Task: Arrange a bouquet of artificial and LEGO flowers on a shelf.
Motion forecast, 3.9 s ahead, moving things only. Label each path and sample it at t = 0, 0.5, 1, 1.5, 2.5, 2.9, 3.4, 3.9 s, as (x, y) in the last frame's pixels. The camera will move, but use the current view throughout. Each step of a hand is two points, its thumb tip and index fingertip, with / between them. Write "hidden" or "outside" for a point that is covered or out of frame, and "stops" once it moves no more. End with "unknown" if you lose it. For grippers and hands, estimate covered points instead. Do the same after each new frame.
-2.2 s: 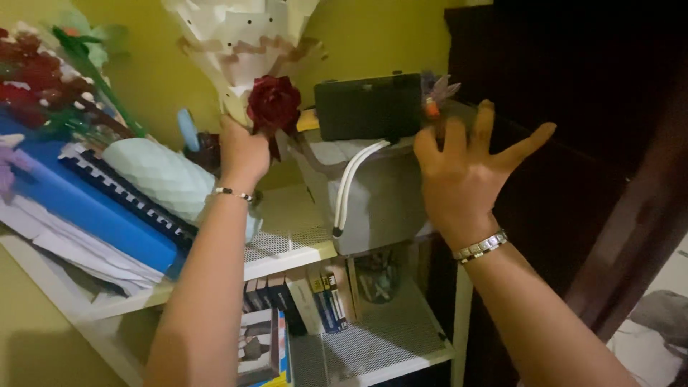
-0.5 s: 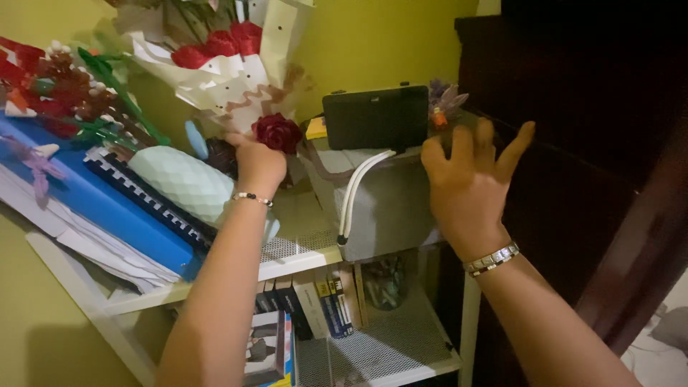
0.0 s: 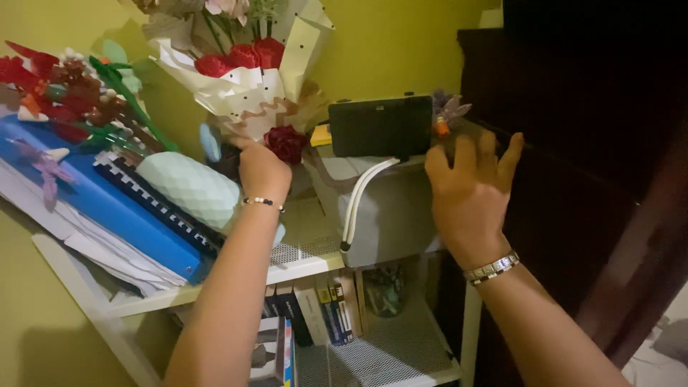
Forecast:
paper-wrapped artificial flower bouquet: (245, 77) (260, 88) (253, 89) stops
pale mint textured vase: (196, 191) (196, 191) (196, 191) (196, 191) (225, 194) (225, 205) (178, 249) (229, 252)
bunch of LEGO flowers: (75, 99) (75, 99) (75, 99) (75, 99) (126, 72) (123, 76) outside (101, 80)
left hand: (281, 157)/(227, 139) (268, 153)/(223, 132) (268, 180)/(187, 145) (245, 231)/(192, 233) (247, 273)/(234, 267) (233, 271)/(223, 265) (219, 263)/(151, 223) (274, 281)/(203, 213)
right hand: (445, 161)/(439, 155) (447, 161)/(440, 153) (450, 168)/(440, 148) (296, 304)/(291, 284) (233, 250)/(260, 201) (226, 264)/(254, 203) (212, 322)/(220, 232) (257, 363)/(302, 234)

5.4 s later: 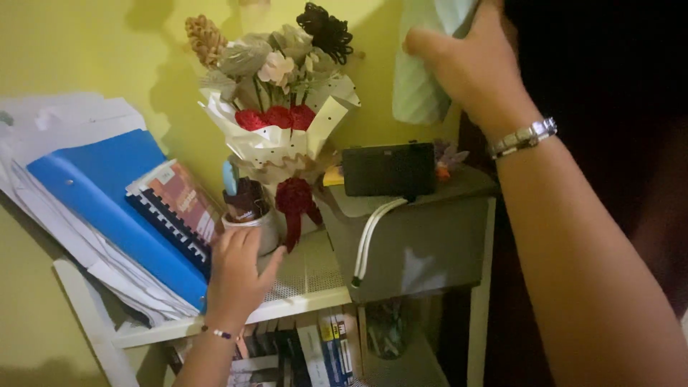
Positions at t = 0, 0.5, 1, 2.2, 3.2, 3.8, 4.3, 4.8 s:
pale mint textured vase: (425, 65) (426, 58) (418, 70) (375, 92) (377, 104) stops
bunch of LEGO flowers: hidden hidden hidden (340, 18) (277, 179) stops
left hand: (281, 250)/(262, 232) (279, 253)/(261, 235) (280, 253)/(263, 235) (277, 255)/(261, 240) (274, 250)/(259, 239) (269, 256)/(259, 253) (253, 265)/(239, 255) (267, 265)/(246, 229)
right hand: (412, 48)/(466, 3) (408, 70)/(455, 25) (409, 87)/(427, 51) (377, 101)/(399, 72) (362, 71)/(408, 25) (418, 374)/(397, 346) outside/(393, 379) (384, 350)/(380, 327)

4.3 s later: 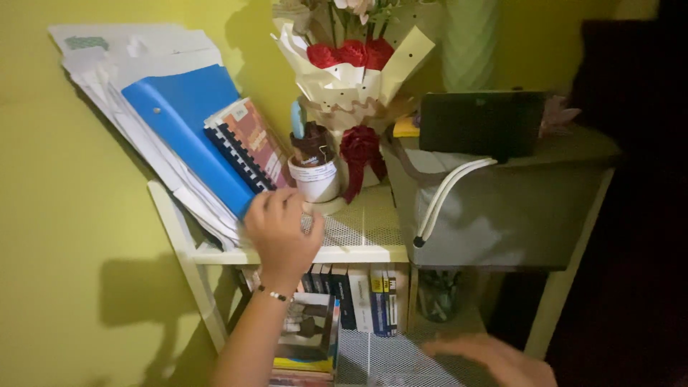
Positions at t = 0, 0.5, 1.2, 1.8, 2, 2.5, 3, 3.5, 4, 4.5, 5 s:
paper-wrapped artificial flower bouquet: (351, 73) (351, 73) (344, 80) (336, 56) stops
left hand: (313, 208)/(302, 196) (327, 210)/(310, 172) (317, 198)/(310, 163) (334, 204)/(308, 158) (367, 196)/(318, 132) (331, 163)/(321, 145) (368, 185)/(340, 148) (360, 186)/(348, 159) (352, 167)/(347, 144) (347, 157)/(346, 133) (343, 155)/(341, 130)
right hand: (450, 364)/(438, 338) (436, 310)/(434, 287) (328, 182)/(359, 153) (338, 159)/(368, 132) (330, 148)/(349, 125) (340, 203)/(345, 201) (377, 272)/(392, 278) (504, 49)/(496, 32) (430, 82)/(414, 77) (403, 113)/(392, 104) (402, 135)/(382, 98)

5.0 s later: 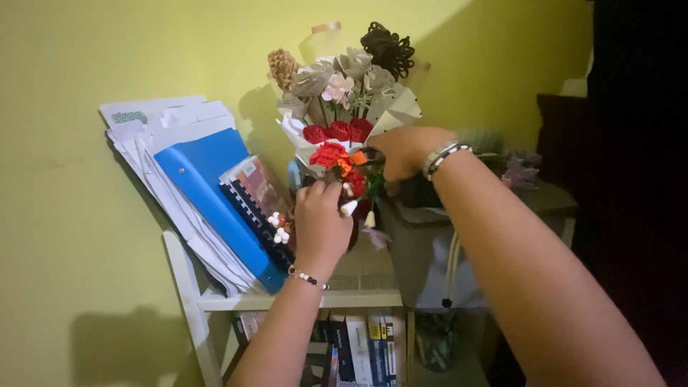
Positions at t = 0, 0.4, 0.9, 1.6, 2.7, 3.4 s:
pale mint textured vase: (473, 145) (473, 145) (473, 145) (473, 145) (449, 100) (359, 116)
bunch of LEGO flowers: (344, 177) (337, 157) (352, 82) (368, 54) outside (309, 16)
left hand: (342, 209)/(340, 187) (332, 194)/(323, 169) (338, 190)/(322, 171) (391, 181)/(369, 156) (460, 127)/(449, 75) (373, 86)/(316, 16)
right hand: (394, 191)/(376, 159) (383, 169)/(374, 142) (390, 117)/(393, 87) (406, 95)/(407, 60) (428, 42)/(432, 18) outside

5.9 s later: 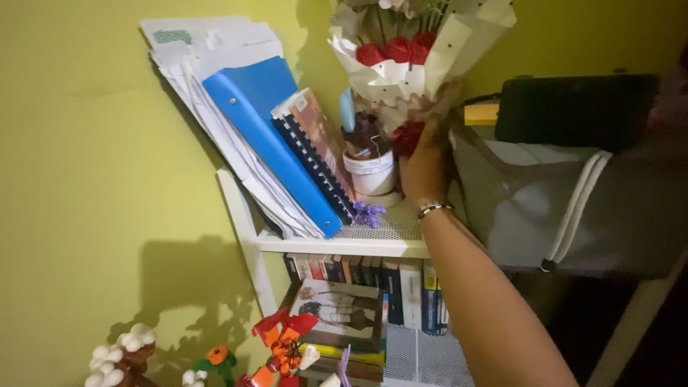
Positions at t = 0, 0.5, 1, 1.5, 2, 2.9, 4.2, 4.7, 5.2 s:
paper-wrapped artificial flower bouquet: (406, 70) (408, 70) (422, 87) (422, 87) (422, 87) (422, 87) hidden hidden hidden
bunch of LEGO flowers: hidden hidden hidden (474, 343) outside outside outside hidden hidden
right hand: (405, 151)/(438, 110) (399, 164)/(445, 123) (449, 328)/(433, 270) outside/(495, 348) outside outside outside unknown

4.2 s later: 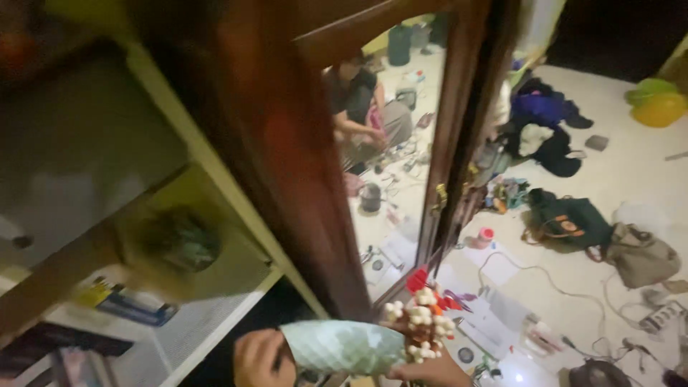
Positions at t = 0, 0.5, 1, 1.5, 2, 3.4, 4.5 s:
pale mint textured vase: (342, 347) outside outside outside outside outside outside
bunch of LEGO flowers: (421, 317) outside outside outside outside outside outside

